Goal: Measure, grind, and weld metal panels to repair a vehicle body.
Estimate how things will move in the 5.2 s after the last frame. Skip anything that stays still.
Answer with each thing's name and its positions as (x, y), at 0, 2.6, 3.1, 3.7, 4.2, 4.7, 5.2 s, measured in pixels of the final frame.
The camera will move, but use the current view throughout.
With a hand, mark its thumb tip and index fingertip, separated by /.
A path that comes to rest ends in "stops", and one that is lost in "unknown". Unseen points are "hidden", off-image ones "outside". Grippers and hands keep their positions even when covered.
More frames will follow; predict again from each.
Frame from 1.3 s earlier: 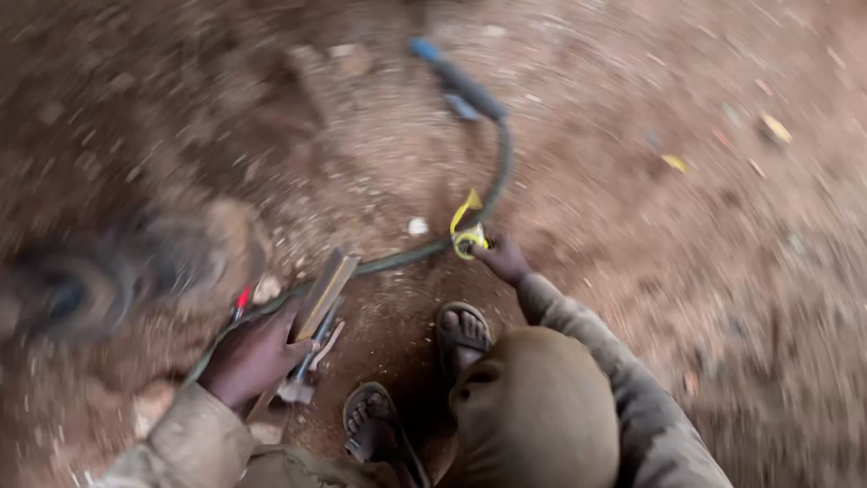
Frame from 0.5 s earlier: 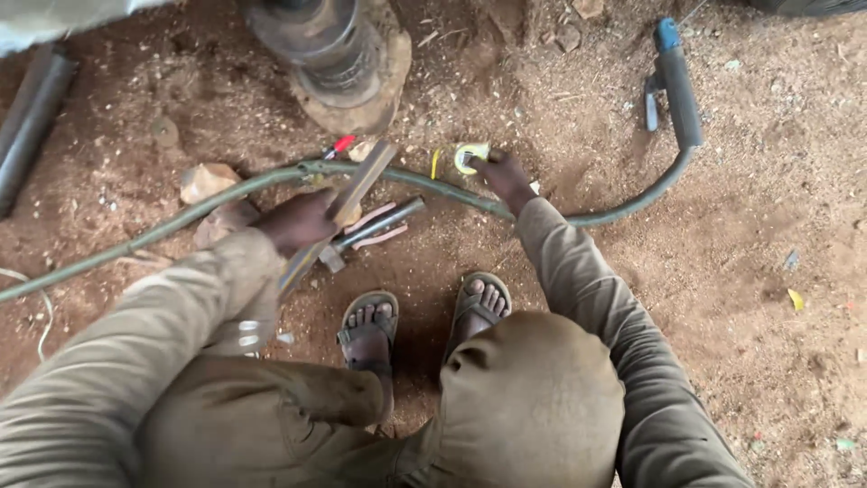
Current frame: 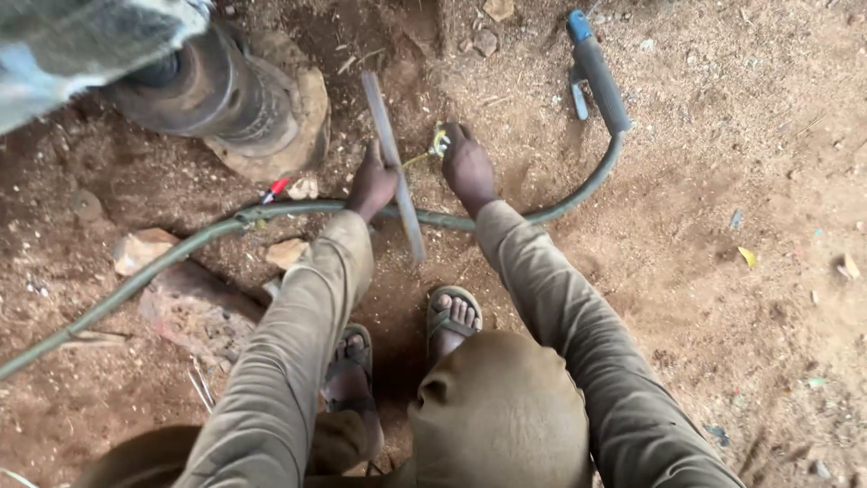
yellow tape measure: (442, 141) hidden hidden (505, 148) stops
rusty angle iron bar: (393, 165) hidden hidden hidden (472, 133) stops
red angle grinder: hidden outside outside outside outside (299, 356) (606, 179)
left hand: (401, 162)/(375, 128) outside outside outside outside outside/(274, 300) (524, 347)/(531, 224)

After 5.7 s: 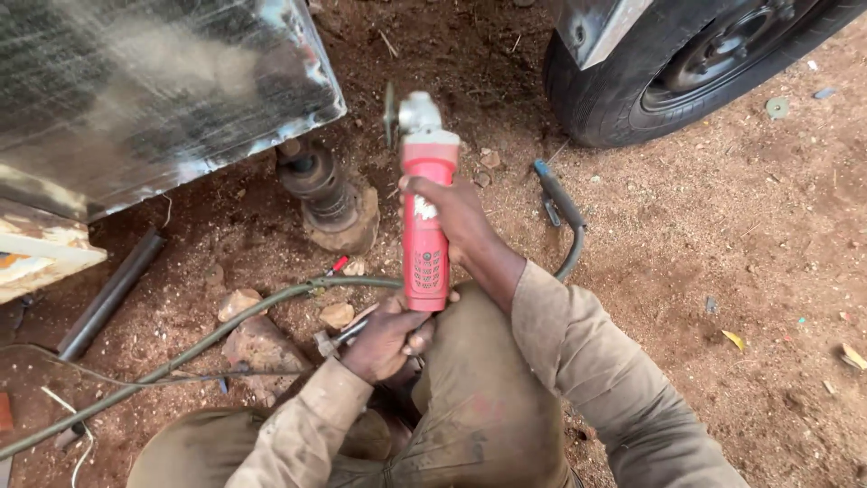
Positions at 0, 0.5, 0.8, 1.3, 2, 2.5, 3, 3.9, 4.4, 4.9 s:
red angle grinder: (427, 210) (432, 191) (435, 182) (435, 196) (436, 174) (414, 179) (397, 175) (389, 161) (386, 148) (386, 143)
left hand: (425, 307)/(442, 287) (466, 266)/(476, 246) (466, 250)/(479, 246) (456, 257)/(465, 252) (467, 241)/(473, 246) (443, 242)/(452, 240) (431, 243)/(441, 244) (434, 211)/(435, 201) (434, 200)/(434, 192) (438, 195)/(439, 185)
right hand: (409, 180)/(408, 183) (401, 171)/(403, 169) (403, 160)/(408, 160) (409, 165)/(408, 164) (410, 150)/(410, 156) (382, 155)/(387, 159) (366, 151)/(381, 164) (358, 139)/(376, 151) (352, 127)/(367, 135) (353, 119)/(371, 128)

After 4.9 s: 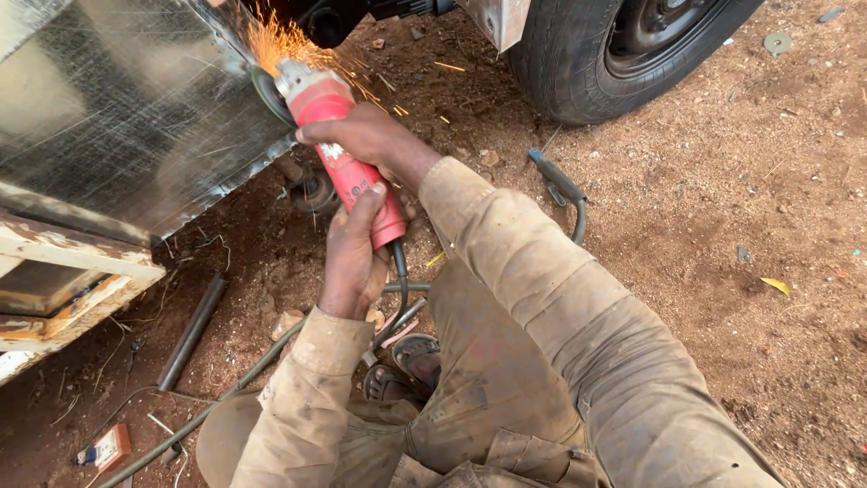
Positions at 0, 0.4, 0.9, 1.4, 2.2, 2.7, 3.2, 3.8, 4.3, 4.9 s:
red angle grinder: (339, 155) (339, 157) (313, 142) (301, 125) (289, 146) (263, 133) (254, 127) (299, 175) (389, 269) (311, 319)
left hand: (375, 189)/(383, 182) (370, 190)/(377, 184) (346, 175)/(361, 172) (338, 166)/(355, 158) (335, 191)/(341, 181) (307, 170)/(318, 159) (297, 173)/(311, 159) (323, 247)/(321, 220) (365, 340)/(355, 286) (308, 340)/(314, 335)
right hand: (306, 138)/(333, 146) (302, 141)/(330, 149) (271, 124)/(300, 132) (256, 106)/(284, 114) (244, 138)/(259, 134) (213, 124)/(236, 124) (202, 117)/(232, 116) (252, 160)/(262, 147) (390, 233)/(385, 245) (329, 302)/(322, 312)

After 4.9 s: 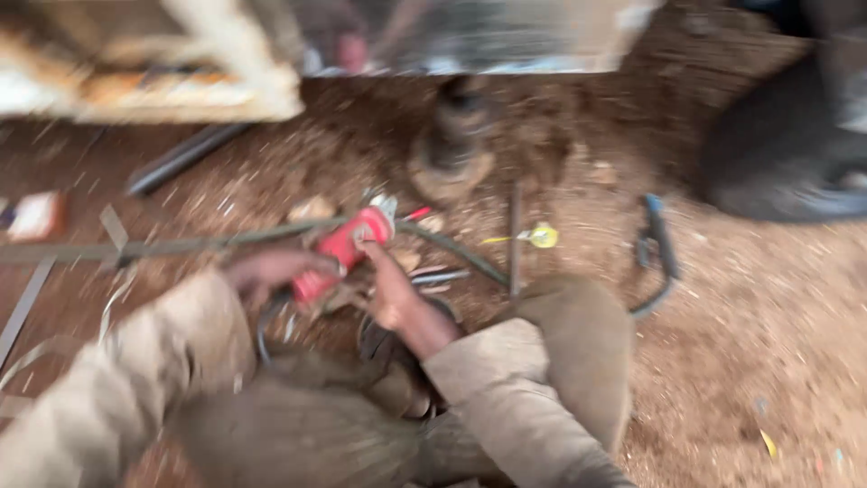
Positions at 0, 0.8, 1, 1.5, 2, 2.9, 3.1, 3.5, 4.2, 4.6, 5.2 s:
rusty angle iron bar: (515, 241) (515, 241) (515, 241) (515, 241) (529, 230) outside outside outside outside outside outside
red angle grinder: (343, 251) outside (77, 478) (118, 482) (161, 461) hidden hidden hidden hidden hidden hidden
left hand: (336, 272)/(338, 268) outside (140, 479)/outside (131, 399)/(113, 399) (165, 419)/(161, 425) (680, 4)/outside outside outside outside outside outside
right hand: (371, 241)/(354, 248) (655, 310)/(648, 308) (673, 315)/(671, 315) (616, 247)/(612, 255) (527, 267)/(537, 260) (615, 89)/(613, 51) (575, 34)/outside (562, 5)/outside outside (566, 20)/(573, 4) (532, 43)/outside

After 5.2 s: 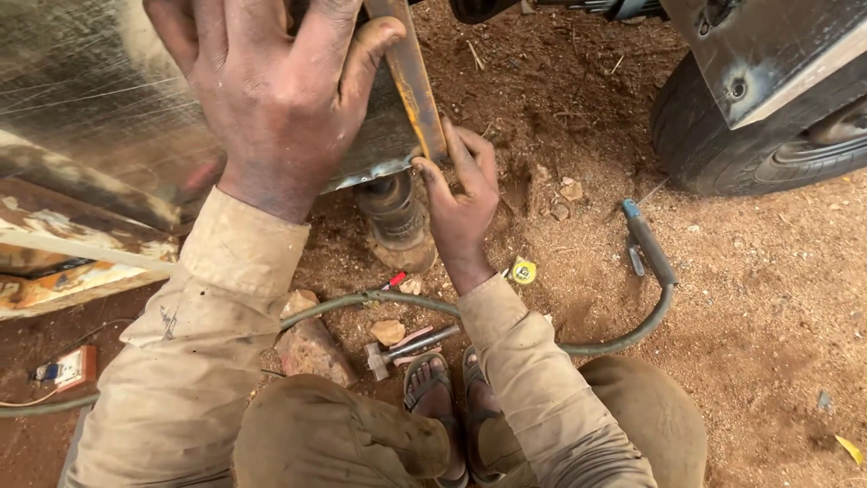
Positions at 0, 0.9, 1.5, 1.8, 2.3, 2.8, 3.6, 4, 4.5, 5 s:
rusty angle iron bar: (410, 75) (416, 113) (447, 139) (443, 154) (417, 131) (394, 111) (414, 127) (442, 135) (442, 101) hidden
blue-tipped welding electrode holder: (649, 243) (649, 243) (649, 243) (649, 243) (649, 243) (636, 236) (540, 229) (518, 222) (526, 243) (498, 274)
left hand: (365, 53)/outside (361, 86)/(381, 33) (391, 96)/(403, 52) (387, 104)/(403, 50) unknown
right hand: (412, 163)/(445, 119) (428, 172)/(431, 143) (436, 215)/(431, 149) (434, 220)/(435, 154) (532, 186)/(547, 171) (619, 246)/(656, 250) (548, 246)/(557, 248) (522, 244)/(526, 250) (526, 267)/(518, 269) (511, 284)/(483, 278)

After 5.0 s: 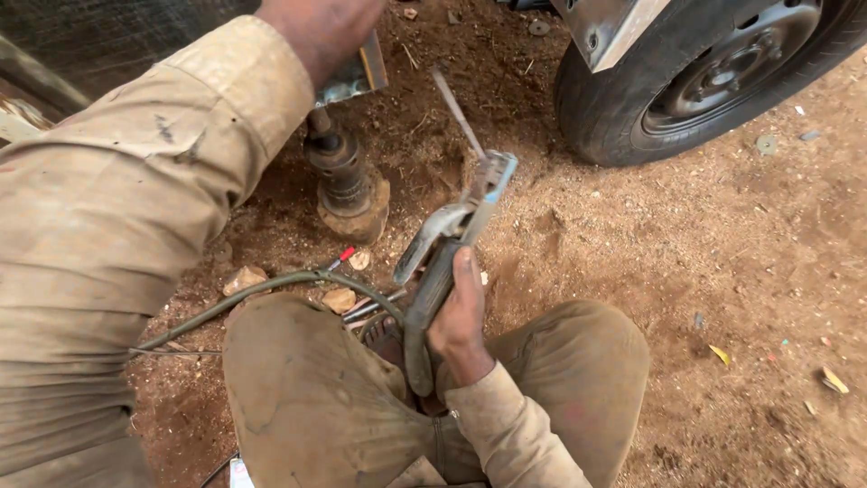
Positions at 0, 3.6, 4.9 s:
blue-tipped welding electrode holder: (457, 244) (351, 303) (371, 305)
right hand: (470, 253)/(443, 250) (325, 365)/(263, 357) (430, 414)/(275, 378)

